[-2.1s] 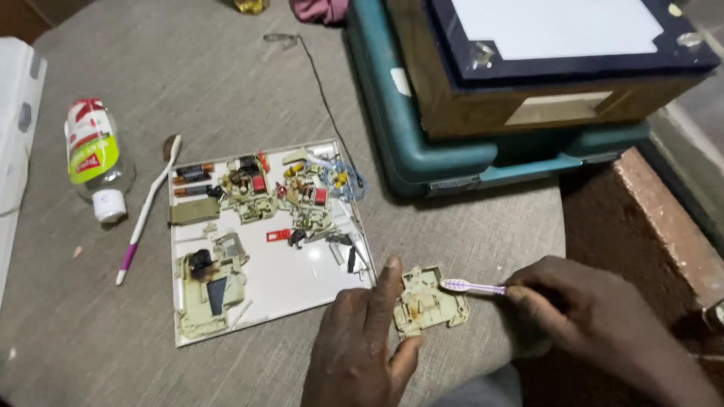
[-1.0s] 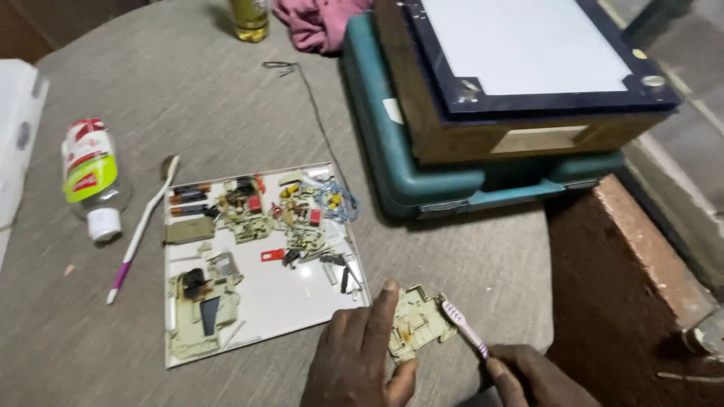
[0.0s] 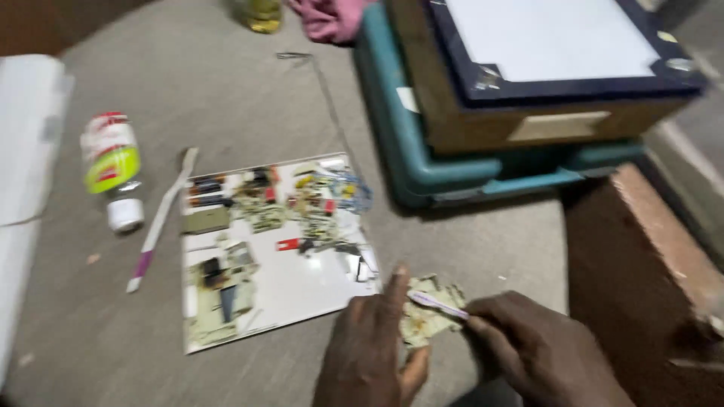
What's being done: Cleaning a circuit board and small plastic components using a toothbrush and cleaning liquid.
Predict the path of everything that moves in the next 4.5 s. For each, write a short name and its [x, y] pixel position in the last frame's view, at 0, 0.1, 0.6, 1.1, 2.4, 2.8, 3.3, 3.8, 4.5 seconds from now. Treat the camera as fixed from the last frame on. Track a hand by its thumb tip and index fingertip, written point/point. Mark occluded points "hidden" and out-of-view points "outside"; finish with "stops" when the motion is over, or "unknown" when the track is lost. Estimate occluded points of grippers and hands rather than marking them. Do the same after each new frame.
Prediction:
purple and white toothbrush with striped head: [449, 310] [459, 325] [445, 314] [448, 299] [448, 305] [437, 307] [441, 313] [449, 306] [461, 323]
right hand: [478, 332]/[467, 323] [482, 341]/[472, 335] [473, 328]/[468, 317] [494, 311]/[469, 289] [465, 334]/[463, 311] [453, 337]/[452, 314] [474, 348]/[471, 328] [464, 339]/[462, 319] [477, 350]/[469, 336]

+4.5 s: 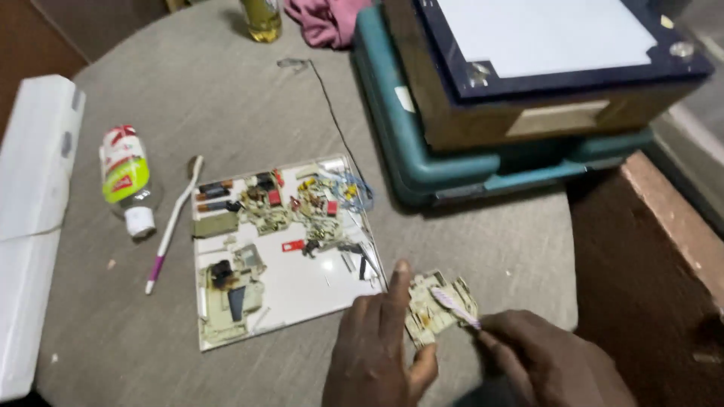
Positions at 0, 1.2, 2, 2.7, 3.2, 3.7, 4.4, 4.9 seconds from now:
purple and white toothbrush with striped head: [465, 317] [451, 336] [477, 311] [462, 336] [455, 341] [459, 337] [463, 344] [463, 321]
right hand: [482, 343]/[474, 330] [476, 350]/[467, 332] [498, 350]/[490, 337] [481, 359]/[468, 346] [456, 337]/[446, 330] [475, 356]/[466, 347] [483, 359]/[472, 350] [489, 317]/[486, 321]

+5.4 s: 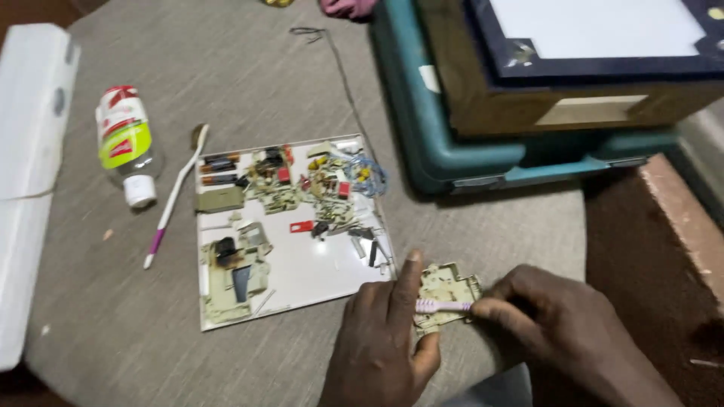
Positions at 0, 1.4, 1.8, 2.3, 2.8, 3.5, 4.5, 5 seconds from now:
purple and white toothbrush with striped head: [456, 306] [512, 329] [526, 316] [481, 313] [456, 322] [466, 328] [541, 325] [548, 337]
beige plastic breaker housing half: [445, 297] [443, 298] [450, 299] [444, 298] [447, 301] [455, 303] [474, 305] [491, 310]
left hand: [433, 337]/[417, 255] [430, 338]/[418, 260] [431, 338]/[418, 260] [430, 337]/[415, 258] [434, 339]/[422, 260] [429, 348]/[423, 264] [451, 361]/[464, 296] [443, 323]/[487, 257]
right hand: [482, 316]/[487, 316] [533, 344]/[540, 352] [542, 327]/[540, 320] [510, 317]/[509, 314] [486, 319]/[486, 315] [489, 336]/[488, 327] [559, 358]/[548, 340] [564, 366]/[553, 352]

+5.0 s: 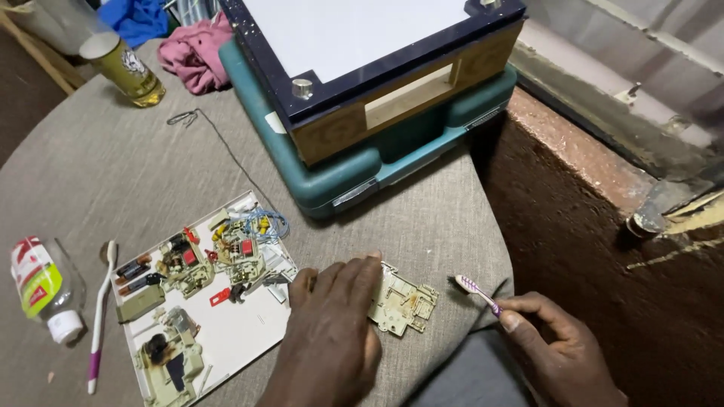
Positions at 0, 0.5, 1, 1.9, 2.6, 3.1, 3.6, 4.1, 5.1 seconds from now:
purple and white toothbrush with striped head: [486, 300] [500, 288] [496, 285] [492, 282] [524, 276] [490, 269] [456, 274] [448, 280] [473, 266]
beige plastic breaker housing half: [402, 303] [428, 298] [435, 300] [434, 303] [437, 299] [433, 300] [422, 290] stops
left hand: [367, 332]/[378, 258] [426, 336]/[402, 265] [430, 340]/[409, 272] [428, 341]/[409, 274] [427, 336]/[407, 272] [430, 336]/[405, 276] [424, 327]/[391, 276] [426, 328]/[394, 274] [431, 327]/[392, 274]
right hand: [506, 321]/[495, 312] [516, 301]/[504, 294] [509, 291]/[501, 291] [511, 282]/[505, 288] [533, 275]/[524, 282] [500, 272]/[497, 270] [472, 281]/[469, 277] [463, 285]/[463, 280] [488, 272]/[486, 268]

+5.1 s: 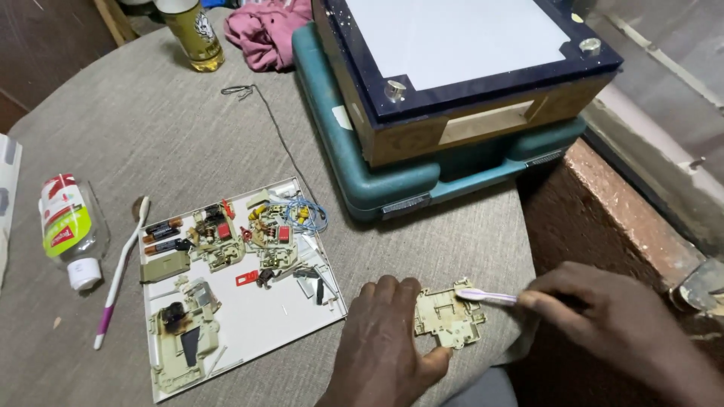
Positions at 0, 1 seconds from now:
beige plastic breaker housing half: [448, 315] [440, 296]
left hand: [450, 351]/[418, 289] [450, 335]/[405, 288]
right hand: [516, 308]/[512, 303] [519, 318]/[511, 285]

